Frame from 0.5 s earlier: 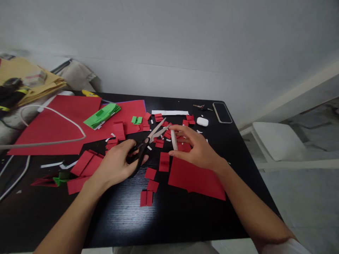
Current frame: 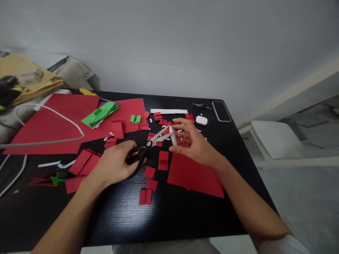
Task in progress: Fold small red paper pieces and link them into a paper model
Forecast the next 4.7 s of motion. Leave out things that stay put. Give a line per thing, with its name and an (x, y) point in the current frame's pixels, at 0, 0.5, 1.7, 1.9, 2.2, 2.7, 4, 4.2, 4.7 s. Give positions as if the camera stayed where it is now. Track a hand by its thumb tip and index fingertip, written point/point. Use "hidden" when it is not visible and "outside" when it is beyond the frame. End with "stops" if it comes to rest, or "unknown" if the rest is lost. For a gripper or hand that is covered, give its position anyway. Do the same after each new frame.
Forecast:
black-handled scissors: (149, 143) (151, 147) (151, 147) (151, 148) (146, 140) (143, 137) stops
thin roll of white tape: (173, 138) (175, 140) (176, 145) (176, 145) (177, 149) (180, 149) (183, 148) stops
small folded red paper piece: (146, 197) (146, 197) (146, 197) (146, 197) (146, 197) (146, 197) (146, 197) (143, 201) (159, 168)
short piece of white tape: hidden hidden hidden hidden hidden hidden (143, 148) (143, 146) (148, 143)
left hand: (143, 157)/(132, 157) (139, 160)/(132, 158) (140, 158)/(134, 161) (139, 159)/(136, 161) (139, 152)/(131, 156) (131, 149)/(128, 146) (141, 151)/(139, 156) (142, 149)/(140, 153) (150, 154)/(148, 151)
right hand: (170, 150)/(172, 121) (174, 150)/(168, 129) (173, 147)/(166, 133) (173, 148)/(166, 135) (175, 152)/(169, 140) (172, 157)/(166, 146) (145, 195)/(142, 182) (144, 210)/(137, 205) (160, 160)/(157, 163)

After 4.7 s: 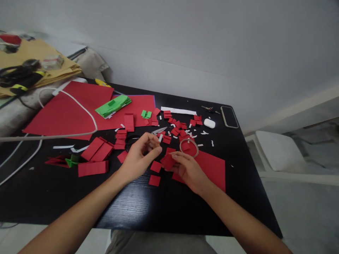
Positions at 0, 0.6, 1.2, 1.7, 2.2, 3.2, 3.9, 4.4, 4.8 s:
small folded red paper piece: (168, 162) (170, 160) (172, 161) (173, 163) (172, 163) (172, 164) (167, 174) (163, 174) (163, 174)
short piece of white tape: (160, 138) (167, 145) (168, 148) (173, 161) (173, 160) (173, 161) (169, 171) (165, 170) (165, 170)
left hand: (161, 147)/(159, 144) (169, 158)/(165, 150) (168, 158)/(166, 154) (170, 162)/(170, 165) (169, 161)/(169, 165) (171, 160)/(168, 163) (167, 169)/(163, 173) (138, 142)/(137, 142) (139, 143)/(137, 141)
right hand: (170, 155)/(166, 157) (170, 158)/(171, 157) (174, 161)/(174, 162) (174, 162)/(172, 160) (173, 162)/(171, 161) (174, 162)/(172, 161) (180, 158)/(180, 151) (185, 153)/(181, 136) (190, 143)/(186, 127)

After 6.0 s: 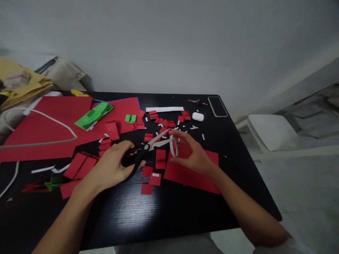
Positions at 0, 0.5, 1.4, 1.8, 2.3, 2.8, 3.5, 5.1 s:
black-handled scissors: (147, 147) (147, 152) (151, 155) (150, 155) (149, 154) (149, 155) (148, 149) (150, 156)
thin roll of white tape: (174, 146) (173, 149) (173, 150) (176, 155) (175, 154) (175, 155) (174, 151) hidden
left hand: (142, 161)/(133, 156) (132, 163)/(133, 156) (134, 164)/(136, 157) (133, 164)/(136, 157) (132, 164)/(134, 156) (131, 166)/(135, 158) (133, 159)/(133, 151) (133, 167)/(130, 172)
right hand: (171, 159)/(171, 132) (172, 160)/(170, 133) (172, 162)/(167, 140) (178, 176)/(166, 139) (175, 173)/(168, 142) (174, 170)/(167, 144) (171, 161)/(168, 143) unknown

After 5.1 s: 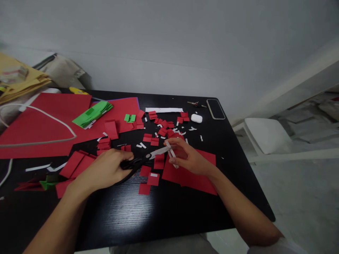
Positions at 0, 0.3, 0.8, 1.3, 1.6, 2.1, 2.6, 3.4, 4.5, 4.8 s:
black-handled scissors: (148, 156) (148, 156) (143, 146) (150, 154) (149, 151) (140, 140) stops
thin roll of white tape: hidden (173, 158) (175, 148) (180, 150) stops
small folded red paper piece: (153, 179) (153, 179) (153, 179) (153, 179) (153, 179) (153, 179) (153, 179) (152, 181) (160, 162) (160, 163)
short piece of white tape: (154, 175) (154, 175) (154, 175) (154, 175) (154, 175) (154, 175) (154, 175) hidden (161, 164) (161, 166)
short piece of white tape: hidden hidden hidden (169, 145) (168, 143) (162, 141) (150, 150) (145, 147) (159, 159) (158, 159)
left hand: (132, 167)/(128, 171) (130, 166)/(127, 171) (130, 157)/(124, 160) (132, 162)/(130, 163) (133, 159)/(129, 161) (129, 152)/(125, 151) (148, 152)/(148, 153) (145, 150)/(142, 154) (156, 161)/(155, 165) (156, 162)/(155, 164)

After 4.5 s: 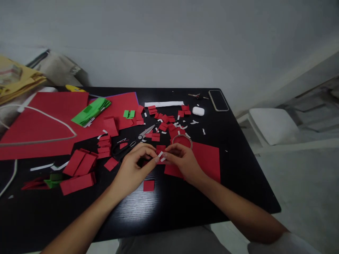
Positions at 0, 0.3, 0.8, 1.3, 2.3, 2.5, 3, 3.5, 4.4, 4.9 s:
left hand: (157, 157)/(157, 161) (158, 157)/(157, 160) (157, 157)/(155, 160) (157, 157)/(156, 160) (158, 156)/(152, 160) (153, 151)/(146, 155) (159, 157)/(158, 161) (156, 156)/(158, 160) (157, 156)/(157, 160) (158, 158)/(159, 163)

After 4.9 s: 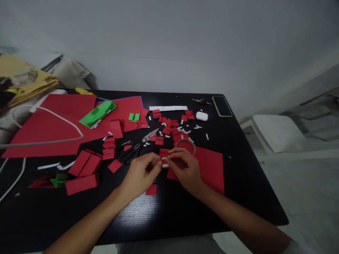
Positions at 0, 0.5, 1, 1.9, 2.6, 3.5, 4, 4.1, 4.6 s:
right hand: (167, 159)/(167, 159) (169, 163)/(161, 162) (168, 163)/(163, 162) (169, 163)/(164, 163) (183, 146)/(180, 146) (167, 160)/(169, 155) stops

